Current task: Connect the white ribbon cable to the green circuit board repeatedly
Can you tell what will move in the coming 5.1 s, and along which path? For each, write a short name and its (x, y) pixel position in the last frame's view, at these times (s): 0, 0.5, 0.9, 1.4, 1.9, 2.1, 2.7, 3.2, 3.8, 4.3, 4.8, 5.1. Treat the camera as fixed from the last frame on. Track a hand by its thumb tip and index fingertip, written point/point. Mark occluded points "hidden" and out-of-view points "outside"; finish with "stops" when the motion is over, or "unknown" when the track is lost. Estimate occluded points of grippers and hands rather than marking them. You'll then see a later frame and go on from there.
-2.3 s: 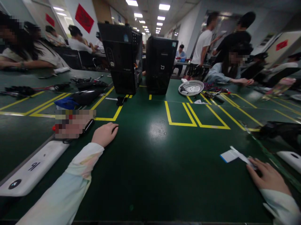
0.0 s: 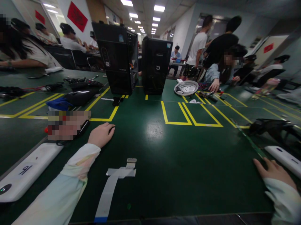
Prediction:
white ribbon cable: (112, 181) (112, 181) (112, 181) (112, 181) (112, 181) (112, 181) (112, 181) (112, 181) (106, 196) (142, 182) (146, 184) (145, 188)
long green circuit board: (260, 153) (220, 151) (181, 148) (153, 143) (147, 145) (146, 145) (142, 144) stops
left hand: (115, 128)/(115, 126) (115, 128)/(115, 126) (115, 127)/(115, 126) (114, 126)/(113, 127) (114, 126)/(114, 127) (114, 127)/(114, 127) (116, 127)/(115, 126) (116, 128)/(117, 126) (128, 179)/(138, 171) (157, 172)/(162, 161) (158, 172)/(163, 161) (158, 177)/(163, 162)

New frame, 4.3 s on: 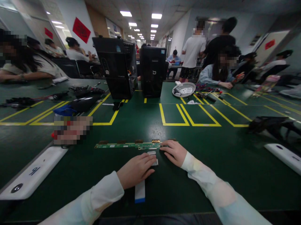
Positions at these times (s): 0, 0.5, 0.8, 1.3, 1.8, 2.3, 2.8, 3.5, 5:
white ribbon cable: (141, 182) (144, 185) (144, 189) (144, 188) (144, 186) (145, 178) (145, 177) (143, 183) (145, 170)
long green circuit board: (138, 145) (138, 145) (138, 145) (138, 145) (138, 145) (138, 145) (138, 145) (138, 145) (144, 145)
left hand: (154, 172)/(159, 162) (155, 173)/(160, 162) (155, 177)/(160, 162) (154, 173)/(159, 160) (154, 170)/(158, 158) (157, 173)/(158, 157) (158, 173)/(158, 156) (154, 170)/(158, 153) (111, 131)/(111, 130)
right hand: (165, 153)/(160, 150) (165, 156)/(158, 149) (166, 156)/(158, 149) (166, 156)/(159, 150) (165, 156)/(159, 150) (165, 156)/(158, 150) (166, 157)/(157, 150) (165, 155)/(158, 149) (164, 175)/(157, 155)

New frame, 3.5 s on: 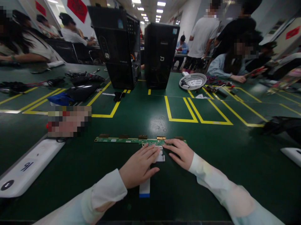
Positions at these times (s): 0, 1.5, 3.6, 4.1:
white ribbon cable: (146, 181) (148, 167) hidden (244, 140)
long green circuit board: (141, 141) (149, 142) (262, 146) (262, 146)
left hand: (159, 170)/(163, 151) (112, 124)/(112, 123) stops
right hand: (170, 154)/(163, 147) (169, 174)/(161, 153) unknown

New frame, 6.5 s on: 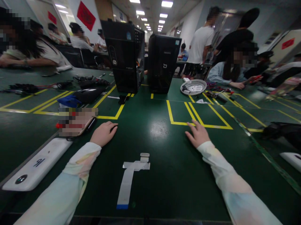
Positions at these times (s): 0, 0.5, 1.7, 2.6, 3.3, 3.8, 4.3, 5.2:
white ribbon cable: (129, 174) (129, 174) (129, 174) (129, 174) (129, 174) (129, 174) (131, 190) (147, 178)
long green circuit board: (259, 148) (255, 144) (180, 135) (147, 140) (144, 141) stops
left hand: (117, 127)/(118, 125) (118, 127)/(118, 125) (118, 127)/(118, 125) (117, 124)/(116, 126) (118, 126)/(117, 126) (123, 137)/(126, 130) (146, 175)/(155, 164) (164, 172)/(164, 156)
right hand: (187, 133)/(188, 125) (248, 142)/(261, 147) (188, 148)/(184, 136) (146, 156)/(147, 141) (173, 150)/(168, 143) (170, 153)/(164, 144) (170, 153)/(163, 145) (170, 155)/(164, 145)

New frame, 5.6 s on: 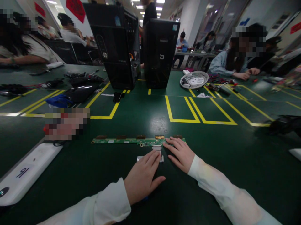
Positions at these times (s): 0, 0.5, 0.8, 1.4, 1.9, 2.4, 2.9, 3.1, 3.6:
white ribbon cable: (146, 172) (146, 171) (146, 170) (145, 183) (144, 180) (144, 166) (144, 166) (144, 166) (146, 166)
left hand: (166, 178)/(164, 155) (166, 178)/(164, 155) (166, 177)/(163, 155) (160, 171)/(163, 154) (159, 168)/(162, 153) (132, 132)/(135, 125) (107, 122)/(107, 124) stops

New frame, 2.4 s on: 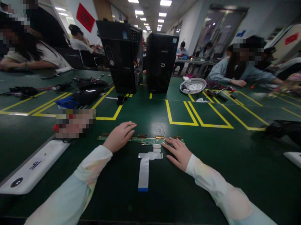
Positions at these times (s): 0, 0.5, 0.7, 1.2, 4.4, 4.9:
white ribbon cable: (144, 166) (144, 166) (144, 166) (146, 166) (242, 145) (241, 146)
long green circuit board: (142, 140) (142, 140) (142, 140) (144, 140) (257, 148) (257, 148)
left hand: (134, 133)/(137, 126) (111, 123)/(110, 125) (112, 123)/(111, 125) stops
right hand: (168, 156)/(162, 144) (167, 156)/(162, 144) (168, 155)/(162, 144) (169, 159)/(164, 146) (253, 157)/(253, 153) (252, 159)/(252, 153)

